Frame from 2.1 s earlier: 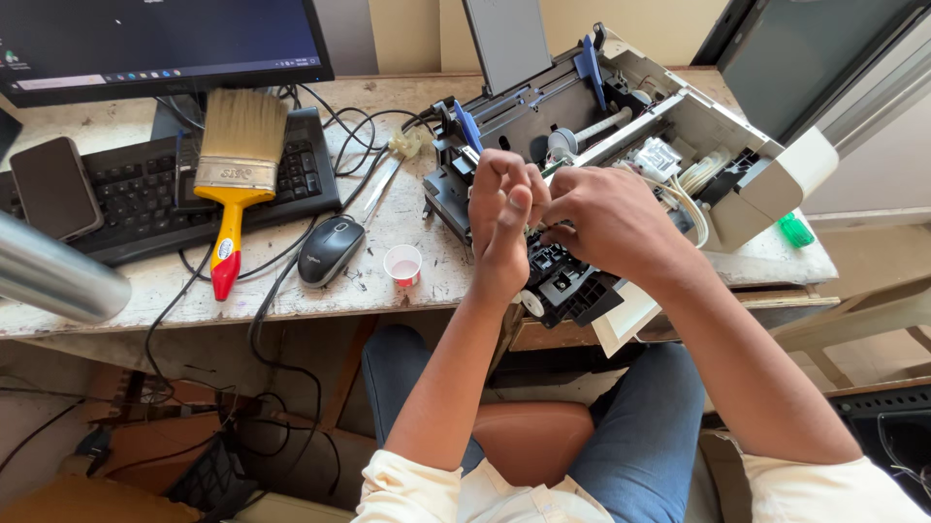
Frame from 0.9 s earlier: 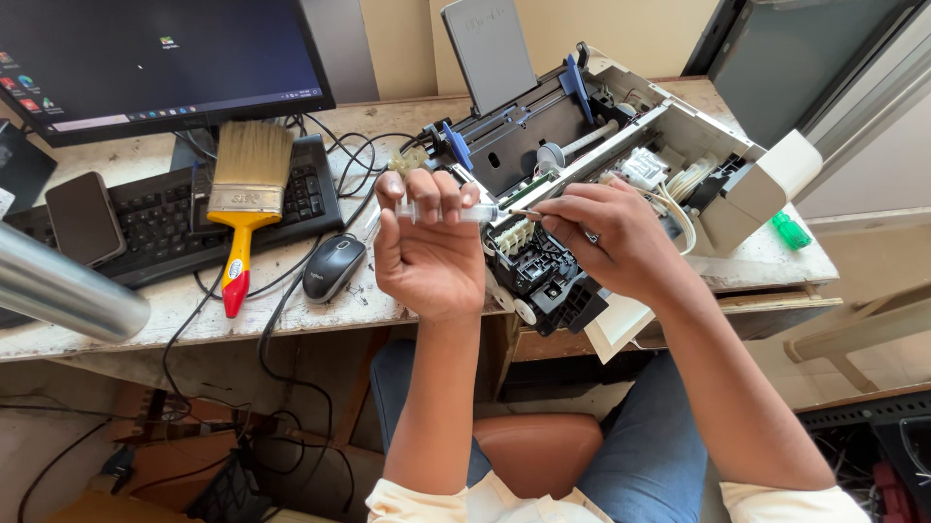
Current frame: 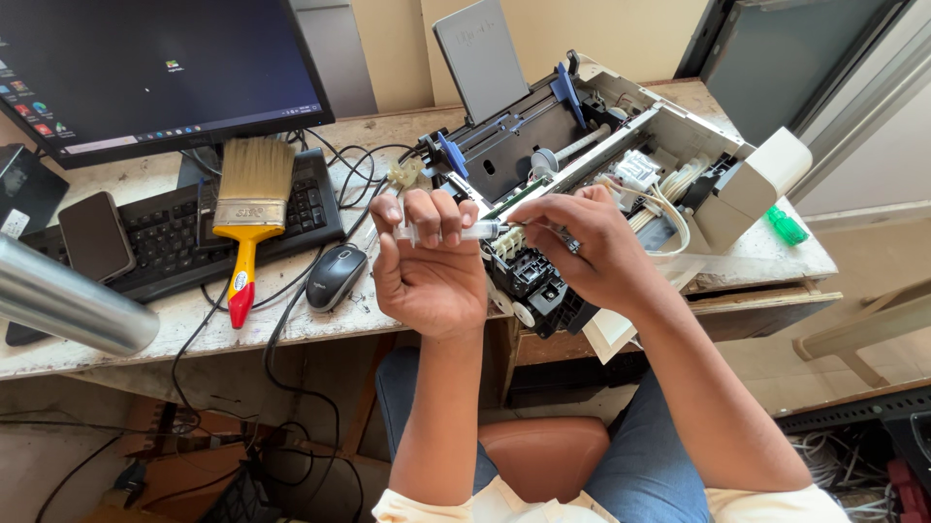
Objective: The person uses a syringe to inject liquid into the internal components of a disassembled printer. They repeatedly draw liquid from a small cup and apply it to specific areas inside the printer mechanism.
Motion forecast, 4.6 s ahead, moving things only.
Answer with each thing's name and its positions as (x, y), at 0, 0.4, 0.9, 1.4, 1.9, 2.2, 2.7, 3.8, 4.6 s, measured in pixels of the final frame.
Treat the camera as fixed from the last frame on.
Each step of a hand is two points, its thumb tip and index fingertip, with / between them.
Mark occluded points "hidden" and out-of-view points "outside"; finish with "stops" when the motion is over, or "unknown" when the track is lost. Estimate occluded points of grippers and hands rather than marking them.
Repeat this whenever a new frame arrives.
clear plastic syringe: (454, 231) (462, 235) (471, 240) (468, 241) (464, 241) (464, 247) (464, 245) (463, 243) (473, 230)
left hand: (381, 237)/(397, 224) (385, 240)/(406, 242) (389, 239)/(408, 247) (389, 247)/(411, 246) (383, 245)/(405, 247) (388, 251)/(409, 252) (386, 253)/(404, 253) (386, 246)/(405, 245) (419, 237)/(435, 236)
right hand: (527, 236)/(515, 222) (516, 241)/(516, 230) (523, 241)/(521, 227) (510, 250)/(517, 231) (522, 244)/(519, 232) (516, 251)/(515, 240) (510, 253)/(509, 244) (509, 257)/(519, 238) (525, 236)/(520, 230)

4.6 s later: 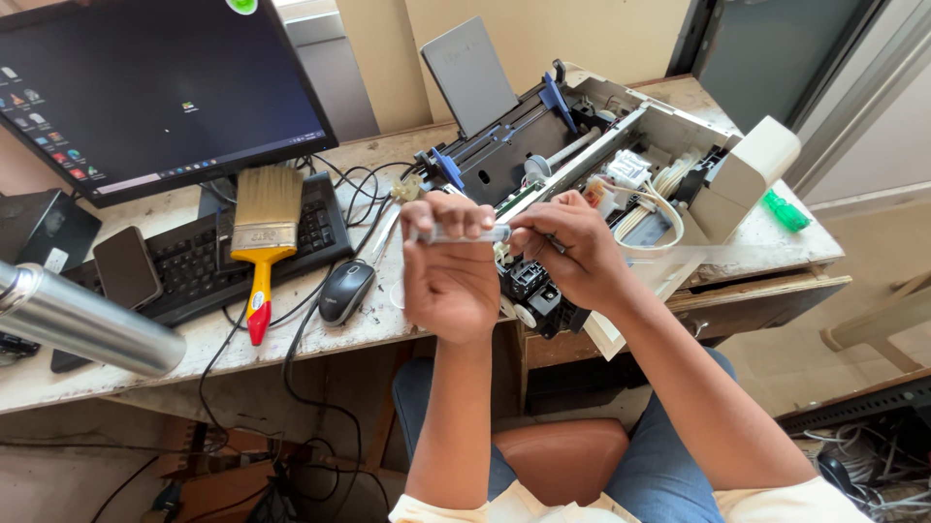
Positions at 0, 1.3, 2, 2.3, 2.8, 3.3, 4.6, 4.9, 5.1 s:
clear plastic syringe: (460, 234) (510, 227) (506, 215) (507, 211) (507, 195) (499, 192) (468, 194) (470, 188) (476, 197)
left hand: (410, 244)/(425, 242) (516, 259)/(538, 188) (502, 242)/(542, 221) (499, 233)/(543, 224) (495, 216)/(530, 232) (486, 212)/(525, 232) (462, 215)/(500, 220) (461, 207)/(502, 215) (461, 215)/(502, 229)
right hand: (513, 237)/(508, 231) (534, 238)/(541, 233) (532, 246)/(535, 235) (522, 247)/(522, 227) (514, 244)/(517, 232) (516, 243)/(515, 231) (644, 456)/(671, 480) (636, 492)/(659, 485) (624, 442)/(630, 446)

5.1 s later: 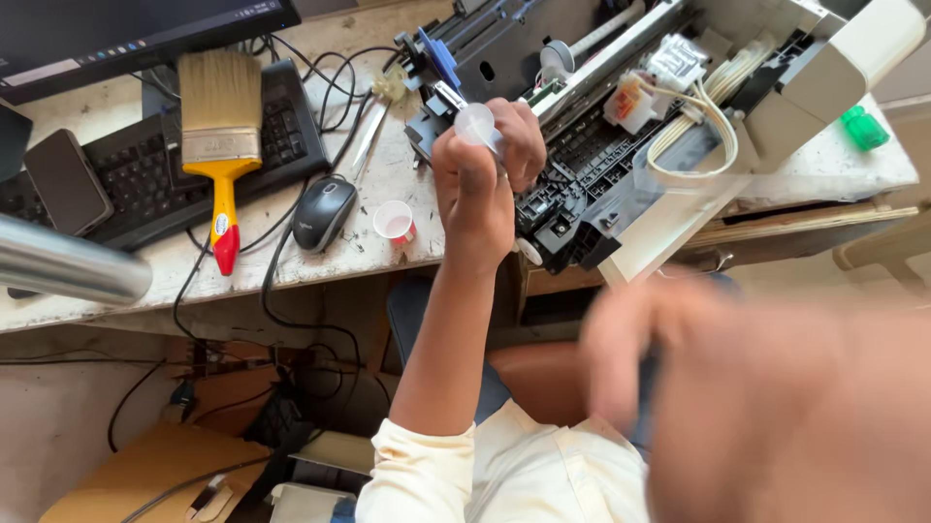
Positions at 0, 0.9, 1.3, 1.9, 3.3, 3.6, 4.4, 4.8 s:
clear plastic syringe: (479, 129) (484, 160) (499, 165) (511, 161) (494, 137) (461, 134) (437, 146) (442, 149)
left hand: (455, 162)/(515, 171) (459, 121)/(497, 123) (499, 119)/(463, 60) (515, 121)/(454, 83) (515, 126)/(547, 130) (471, 123)/(518, 136) (436, 130)/(481, 147) (436, 127)/(477, 149)
right hand: (669, 496)/(668, 477) (559, 103)/(540, 111) (557, 108)/(541, 113) (563, 107)/(544, 106) (528, 195)/(537, 156) (543, 208)/(548, 168) (555, 205)/(548, 198) (559, 209)/(553, 199)

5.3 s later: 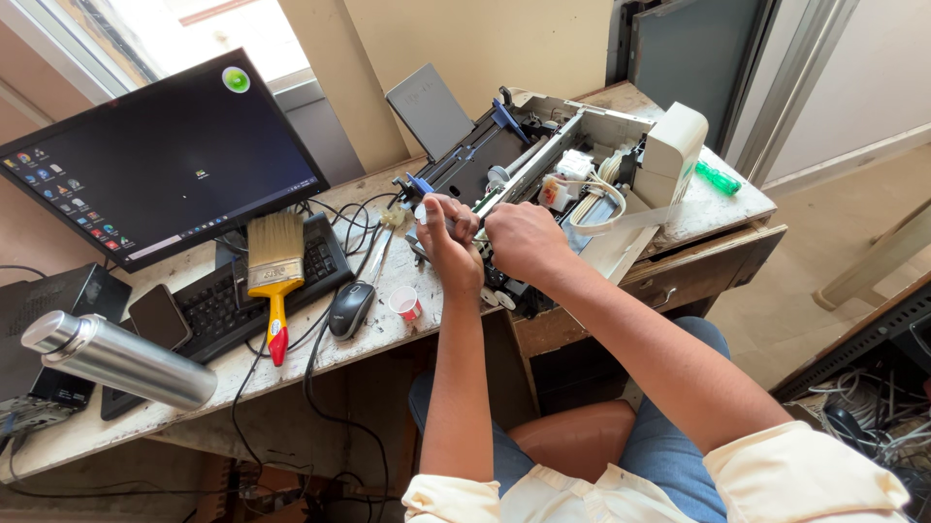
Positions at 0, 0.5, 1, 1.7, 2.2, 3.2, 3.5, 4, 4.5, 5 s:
clear plastic syringe: (428, 215) (428, 217) (451, 216) (476, 277) (442, 277) (423, 250) (425, 244) (420, 239) (415, 250) (415, 252)
left hand: (425, 202)/(449, 218) (424, 203)/(443, 214) (439, 208)/(442, 196) (417, 227)/(474, 225) (366, 260)/(450, 244) (364, 251)/(445, 238) (371, 239)/(449, 235) (375, 234)/(447, 238) (372, 240)/(443, 248) (372, 242)/(445, 248)
right hand: (508, 251)/(508, 248) (506, 232)/(505, 232) (499, 233)/(500, 240) (487, 246)/(490, 242) (490, 246)/(488, 243) (493, 247)/(490, 245) (490, 249)/(485, 246) (501, 251)/(504, 253) (504, 248)/(505, 244) (498, 250)/(500, 244)

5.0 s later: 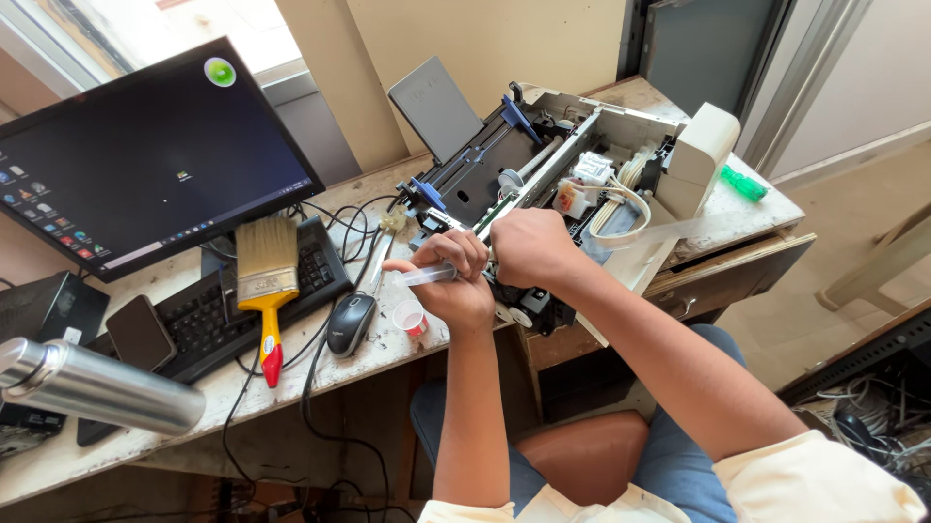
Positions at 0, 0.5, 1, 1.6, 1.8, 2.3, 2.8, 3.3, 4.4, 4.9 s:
clear plastic syringe: (428, 275) (431, 273) (430, 259) (435, 259) (439, 252) (445, 259) (459, 254) (464, 258) (462, 257) (475, 260)
left hand: (382, 266)/(460, 270) (387, 262)/(463, 268) (392, 252)/(459, 261) (392, 274)/(453, 256) (399, 268)/(460, 263) (410, 252)/(453, 258) (451, 246)/(446, 235) (462, 247)/(445, 238) (448, 251)/(454, 240) (460, 253)/(467, 244)
right hand: (515, 267)/(517, 260) (515, 267)/(516, 260) (512, 265)/(511, 261) (506, 232)/(492, 228) (509, 190)/(502, 186) (498, 202)/(503, 176) (499, 201)/(504, 168) (501, 202)/(504, 170) (520, 270)/(514, 264) (511, 262)/(516, 257)

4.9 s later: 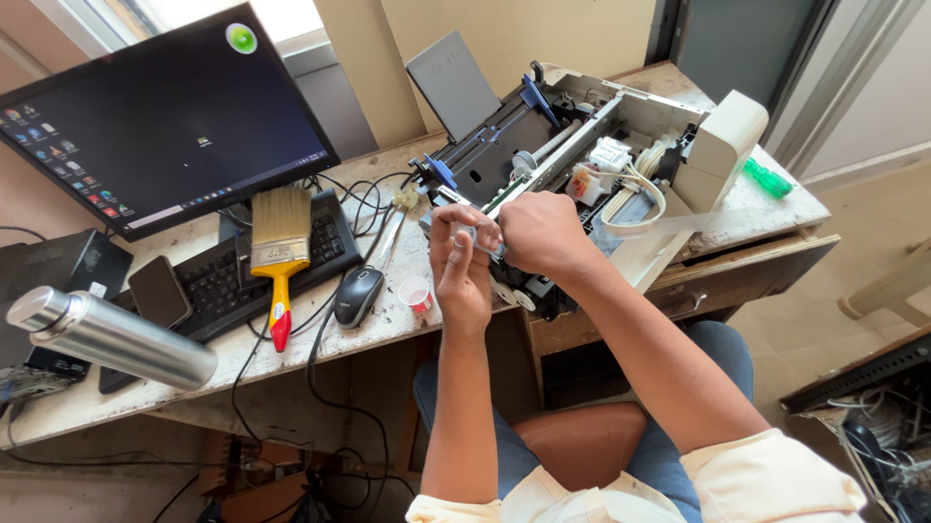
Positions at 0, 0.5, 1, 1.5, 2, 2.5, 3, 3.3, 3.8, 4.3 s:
clear plastic syringe: (477, 241) (478, 235) (478, 236) (481, 232) (485, 247) (471, 266) (442, 265) (446, 266) (452, 266) (441, 269)
left hand: (462, 233)/(470, 225) (467, 230)/(477, 223) (464, 231)/(475, 224) (475, 239)/(487, 224) (464, 261)/(476, 253) (423, 251)/(464, 239) (389, 257)/(455, 269) (392, 259)/(462, 269) (397, 256)/(467, 268) (388, 255)/(457, 270)

